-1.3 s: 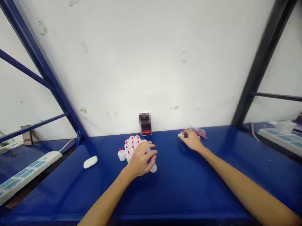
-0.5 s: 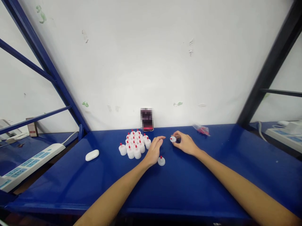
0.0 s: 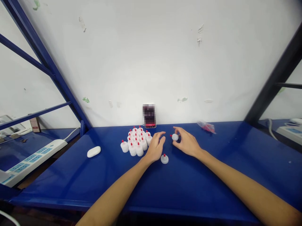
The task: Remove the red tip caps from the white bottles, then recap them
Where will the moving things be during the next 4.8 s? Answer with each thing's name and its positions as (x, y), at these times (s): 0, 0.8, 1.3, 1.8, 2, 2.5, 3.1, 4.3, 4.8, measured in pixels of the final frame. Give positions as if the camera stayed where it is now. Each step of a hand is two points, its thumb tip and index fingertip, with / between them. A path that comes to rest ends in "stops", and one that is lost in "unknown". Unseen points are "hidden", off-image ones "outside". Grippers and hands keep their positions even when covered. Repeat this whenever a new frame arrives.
white nozzle bottle top: (175, 137) (170, 139) (169, 143) (170, 143) (170, 142) (173, 139) (175, 135) stops
white nozzle bottle top: (165, 159) (165, 159) (165, 159) (165, 159) (165, 159) (165, 159) (165, 159) (171, 144) (169, 147)
red tip cap: (171, 136) (166, 139) hidden hidden hidden hidden hidden hidden hidden
red tip cap: (165, 155) (165, 155) (165, 155) (165, 155) (165, 155) (165, 155) (165, 155) (167, 145) hidden
left hand: (164, 137)/(166, 133) (166, 142)/(169, 142) (166, 143)/(168, 147) (168, 143)/(168, 149) (167, 144)/(169, 148) (165, 143)/(166, 146) (165, 147)/(168, 146) (167, 148)/(166, 148) (167, 148)/(167, 151)
right hand: (175, 140)/(174, 132) (168, 141)/(167, 138) (168, 139)/(168, 141) (164, 146)/(168, 145) (164, 148)/(168, 144) (170, 140)/(170, 140) (173, 143)/(171, 143) (169, 144)/(169, 146) (164, 149)/(164, 148)

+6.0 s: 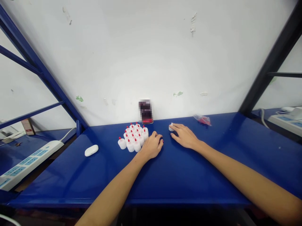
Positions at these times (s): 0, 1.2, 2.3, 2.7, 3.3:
white nozzle bottle top: hidden hidden (163, 138) (166, 136) (178, 131)
left hand: (162, 140)/(163, 137) (148, 130)/(147, 129) (158, 135)/(163, 130) (162, 139)/(163, 138) (150, 134)/(152, 136)
right hand: (172, 133)/(169, 126) (173, 159)/(177, 155) (165, 144)/(162, 132) (167, 135)/(161, 134) (169, 131)/(173, 133)

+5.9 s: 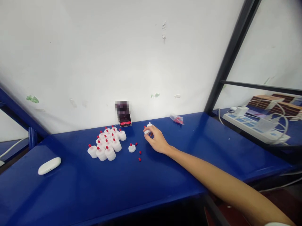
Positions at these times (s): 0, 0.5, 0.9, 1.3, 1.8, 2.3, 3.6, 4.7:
white nozzle bottle top: (147, 132) (146, 132) (145, 134) (142, 141) (139, 146) (139, 147) (145, 133) (149, 125)
red tip cap: (144, 130) (143, 128) (140, 132) (138, 140) hidden hidden hidden (137, 149)
right hand: (147, 135)/(144, 133) (146, 136)/(143, 134) (143, 137)/(141, 137) (139, 142)/(137, 144) (135, 147)/(134, 148) (132, 154)/(136, 151) (143, 137)/(142, 133) (142, 144)/(139, 145)

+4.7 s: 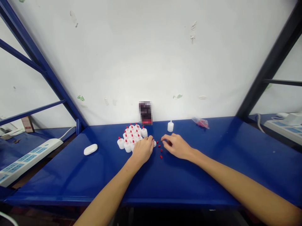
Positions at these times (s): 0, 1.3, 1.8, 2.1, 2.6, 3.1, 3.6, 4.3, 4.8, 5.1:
white nozzle bottle top: (154, 144) (170, 134) (169, 132) (169, 131) (169, 131) hidden hidden (168, 132) stops
white nozzle bottle top: hidden hidden hidden hidden hidden (166, 137) (166, 139) (172, 126) (168, 129) (168, 130)
left hand: (153, 140)/(153, 140) (155, 142)/(155, 146) (157, 146)/(154, 144) (152, 135)/(152, 134) (150, 127)/(148, 127) (162, 132)/(158, 138) (161, 142)/(163, 142) (157, 137)/(158, 138) (160, 142)/(160, 141) (157, 136)/(159, 130)
right hand: (165, 141)/(162, 142) (164, 137)/(167, 138) (168, 138)/(166, 130) (169, 137)/(166, 129) (169, 134)/(170, 139) (164, 141)/(163, 131) (165, 134)/(164, 138) (171, 130)/(170, 127) (169, 138)/(166, 128) (168, 136)/(164, 127)

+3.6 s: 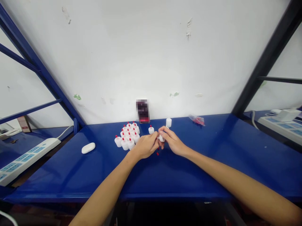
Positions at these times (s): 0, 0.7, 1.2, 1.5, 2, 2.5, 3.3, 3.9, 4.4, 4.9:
white nozzle bottle top: (162, 137) (169, 125) (165, 128) (165, 128) (165, 128) hidden hidden hidden hidden hidden
white nozzle bottle top: (151, 130) (151, 130) (151, 130) (150, 130) (158, 130) (160, 136) (166, 130) (166, 127) stops
red tip cap: (151, 126) (151, 126) (151, 126) (152, 128) (154, 131) (157, 135) hidden hidden hidden hidden
left hand: (158, 140)/(160, 140) (154, 135)/(155, 137) (157, 139)/(157, 139) (154, 135)/(156, 128) (155, 133)/(161, 125) (158, 137)/(161, 134) (152, 135)/(153, 138) (154, 139)/(157, 135) (155, 137)/(158, 131) (152, 132)/(157, 130)
right hand: (161, 132)/(160, 136) (168, 128)/(166, 125) (166, 136)/(163, 126) (165, 134)/(161, 126) (162, 138)/(159, 122) (159, 137)/(158, 132) (162, 133)/(162, 131) (166, 134)/(163, 122) (166, 132)/(163, 122) (163, 136)/(160, 135)

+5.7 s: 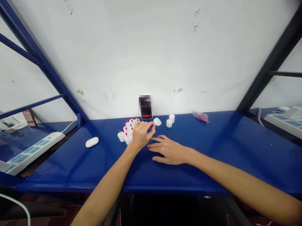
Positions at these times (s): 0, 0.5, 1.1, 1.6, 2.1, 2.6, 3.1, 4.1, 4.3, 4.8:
white nozzle bottle top: (157, 122) (163, 128) (164, 133) (175, 123) (169, 122) stops
left hand: (153, 126)/(154, 125) (157, 131)/(159, 129) (161, 138)/(160, 134) (154, 131)/(155, 133) (157, 134)/(160, 132) (158, 136)/(159, 137) (159, 136)/(159, 138) stops
right hand: (154, 159)/(148, 153) (163, 131)/(163, 124) (158, 141)/(162, 136) (168, 125)/(171, 124) (170, 127)/(167, 118) (150, 117)/(154, 111) (146, 114)/(151, 114) (151, 116)/(151, 114) stops

